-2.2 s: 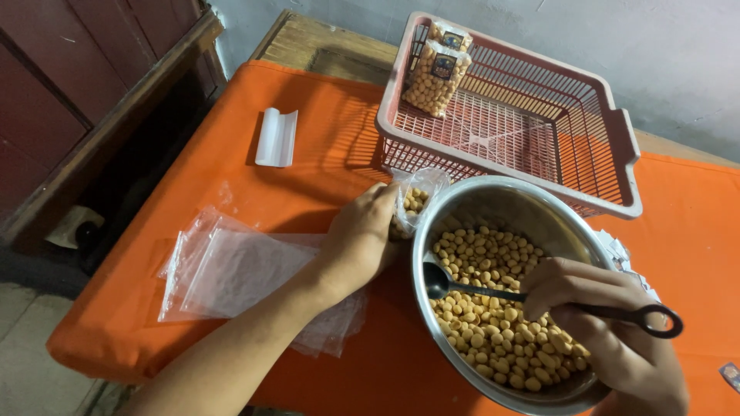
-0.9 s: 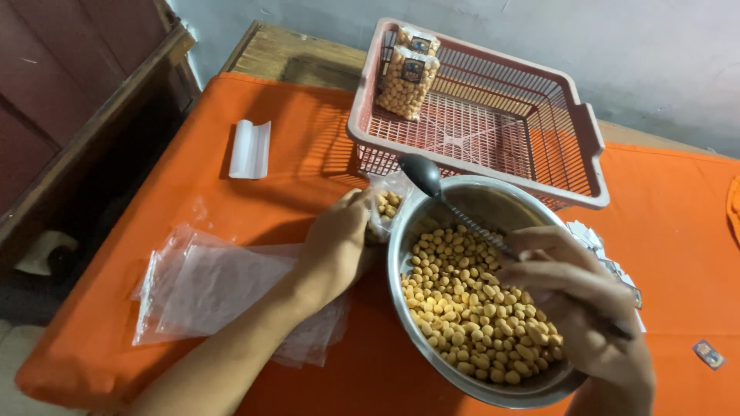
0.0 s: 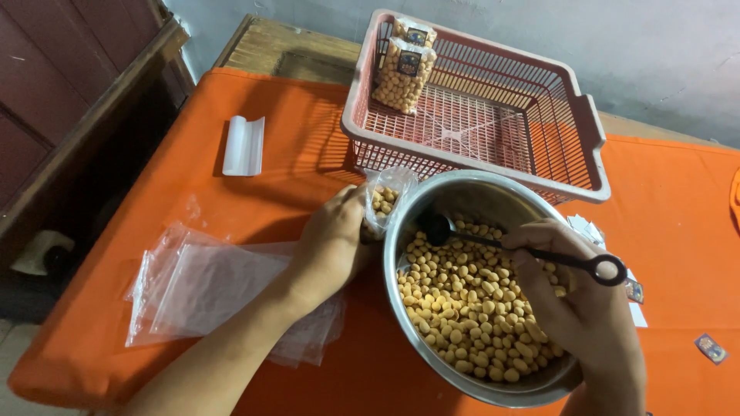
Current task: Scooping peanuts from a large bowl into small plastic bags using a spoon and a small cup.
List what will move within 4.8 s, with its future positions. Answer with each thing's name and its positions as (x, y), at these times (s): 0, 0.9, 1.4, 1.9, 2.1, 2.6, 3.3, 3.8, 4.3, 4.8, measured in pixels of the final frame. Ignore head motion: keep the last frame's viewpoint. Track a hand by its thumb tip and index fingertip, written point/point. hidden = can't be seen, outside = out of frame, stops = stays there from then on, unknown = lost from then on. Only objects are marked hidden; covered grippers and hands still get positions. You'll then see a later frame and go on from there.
black long-handled spoon: (515, 246) (521, 244) (495, 261) (507, 247) (510, 243) (509, 238) (554, 223) (490, 243) (504, 253) (513, 254)
left hand: (351, 211)/(382, 184) (354, 213)/(375, 217) (357, 213)/(377, 210) (356, 211)/(381, 194) (357, 213)/(384, 197) (356, 211)/(378, 212) (360, 223)/(382, 189) (351, 175)/(383, 211) (384, 230)/(378, 180) (392, 236)/(378, 183)
right hand: (522, 254)/(510, 246) (521, 250)/(511, 229) (505, 268)/(488, 260) (524, 251)/(510, 237) (536, 242)/(517, 230) (530, 233)/(516, 231) (611, 231)/(586, 219) (525, 277)/(505, 259) (522, 258)/(500, 252) (536, 259)/(520, 260)

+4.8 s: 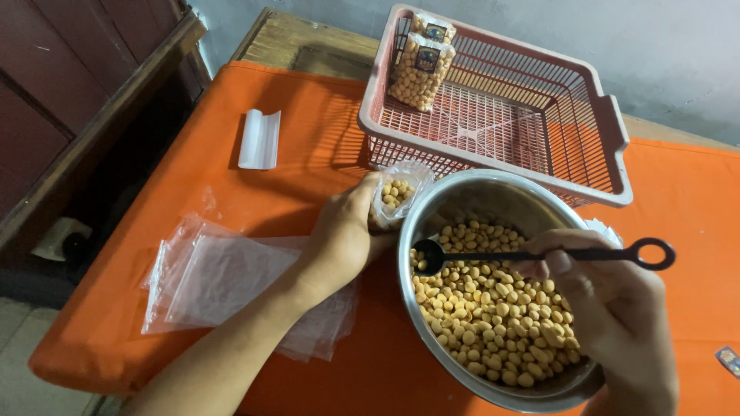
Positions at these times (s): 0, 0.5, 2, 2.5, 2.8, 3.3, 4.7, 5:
black long-handled spoon: (534, 257) (571, 233) (542, 273) (518, 266) (524, 252) (523, 262) (520, 257) (512, 266)
left hand: (407, 234)/(395, 181) (395, 234)/(399, 189) (382, 219)/(398, 180) (373, 218)/(398, 181) (374, 216)/(398, 190) (378, 223)/(401, 193) (369, 214)/(394, 180) (354, 212)/(390, 172)
right hand: (559, 263)/(541, 263) (644, 235)/(609, 233) (576, 269)/(539, 268) (533, 270)/(509, 264) (542, 259)/(515, 253) (543, 264)/(519, 263) (535, 263)/(507, 259) (530, 271)/(501, 274)

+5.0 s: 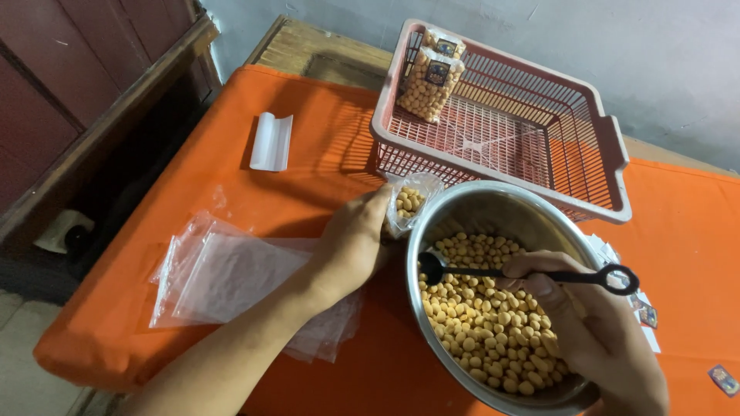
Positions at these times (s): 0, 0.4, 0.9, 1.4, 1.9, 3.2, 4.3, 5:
black long-handled spoon: (520, 274) (541, 270) (571, 239) (574, 246) (519, 274) (575, 256) (573, 263) (569, 239)
left hand: (365, 217)/(401, 179) (373, 216)/(405, 186) (373, 224)/(398, 208) (371, 216)/(399, 202) (374, 219)/(406, 199) (374, 217)/(396, 191) (371, 222)/(398, 197) (391, 213)/(408, 202)
right hand: (539, 279)/(508, 282) (564, 271)/(529, 285) (644, 255)/(600, 244) (663, 289)/(628, 262) (533, 280)/(505, 274) (622, 271)/(621, 240) (610, 270)/(594, 254) (607, 269)/(583, 242)

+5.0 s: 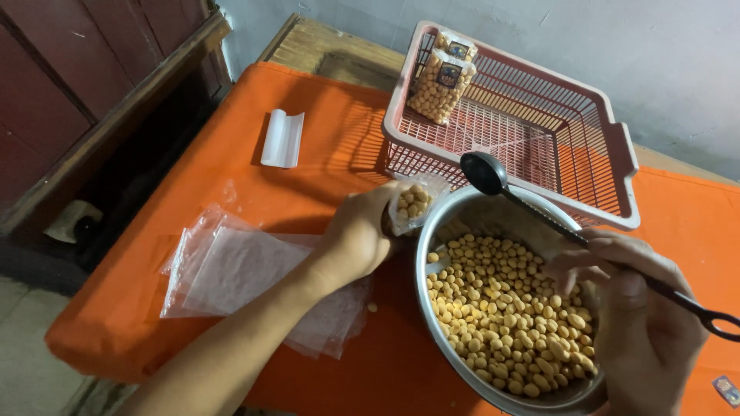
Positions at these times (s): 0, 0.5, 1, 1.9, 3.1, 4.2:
black long-handled spoon: (584, 243) (547, 262) (546, 285) (588, 254) (541, 279) (569, 250)
left hand: (403, 212)/(420, 201) (422, 242)/(410, 186) (390, 230)/(410, 189) (393, 229)/(414, 198) (393, 234)/(416, 194) (377, 223)/(407, 183)
right hand: (623, 273)/(597, 246) (564, 275)/(538, 275) (569, 284)/(535, 276) (662, 252)/(614, 250) (558, 286)/(527, 279) (600, 281)/(572, 252)

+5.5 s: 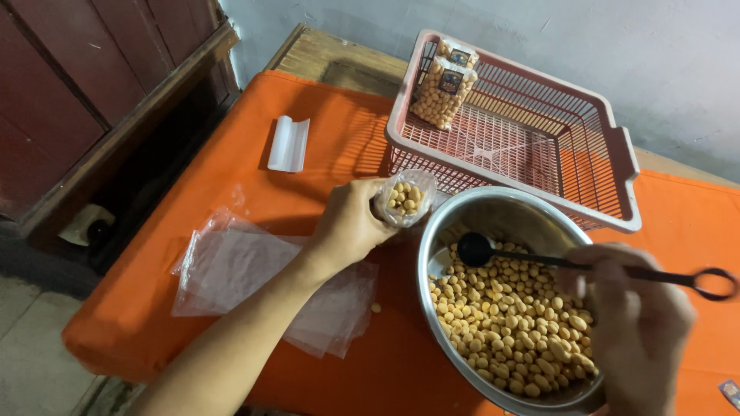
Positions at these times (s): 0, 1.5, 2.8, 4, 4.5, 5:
black long-handled spoon: (587, 266) (574, 280) (540, 284) (523, 259) (529, 282) (568, 276)
open clear plastic bag of peanuts: (404, 200) (411, 208) stops
left hand: (409, 227)/(404, 194) (403, 239)/(413, 194) (413, 245)/(416, 190) (390, 235)/(415, 214) (405, 245)/(417, 196) (406, 245)/(419, 199)
right hand: (604, 259)/(572, 260) (615, 257)/(573, 266) (556, 284)/(524, 291) (558, 297)/(530, 261) (541, 282)/(510, 280) (605, 256)/(563, 269)

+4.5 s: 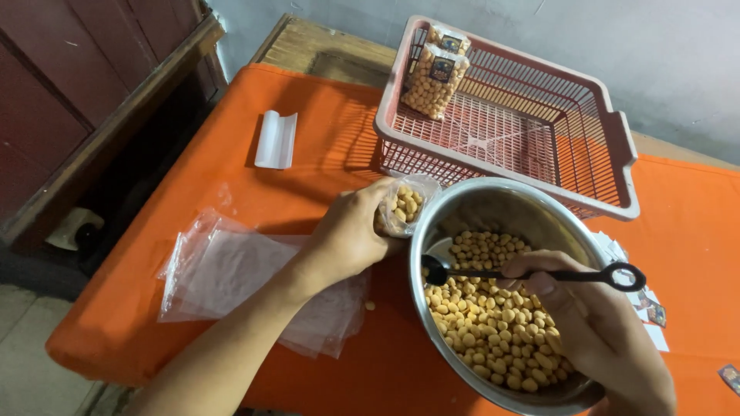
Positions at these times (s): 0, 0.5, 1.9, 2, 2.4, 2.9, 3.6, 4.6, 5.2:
black long-handled spoon: (526, 275) (565, 269) (598, 232) (598, 243) (595, 257) (596, 260) (530, 260) (578, 262) (532, 235)
open clear plastic bag of peanuts: (405, 207) (406, 206) (391, 181) (396, 184) (400, 182) (408, 180) (410, 180) (414, 188) (410, 190)
left hand: (398, 240)/(409, 189) (399, 239)/(411, 192) (391, 222)/(384, 173) (391, 224)/(388, 185) (397, 216)/(398, 168) (410, 215)/(404, 155) (421, 209)/(408, 151) (424, 225)/(417, 175) (427, 225)/(416, 176)
right hand: (538, 275)/(507, 274) (604, 248)/(560, 262) (653, 246)/(612, 230) (662, 258)/(622, 245) (650, 254)/(597, 252) (616, 253)/(572, 258) (545, 265)/(516, 260) (625, 247)/(588, 251) (563, 279)/(540, 239)

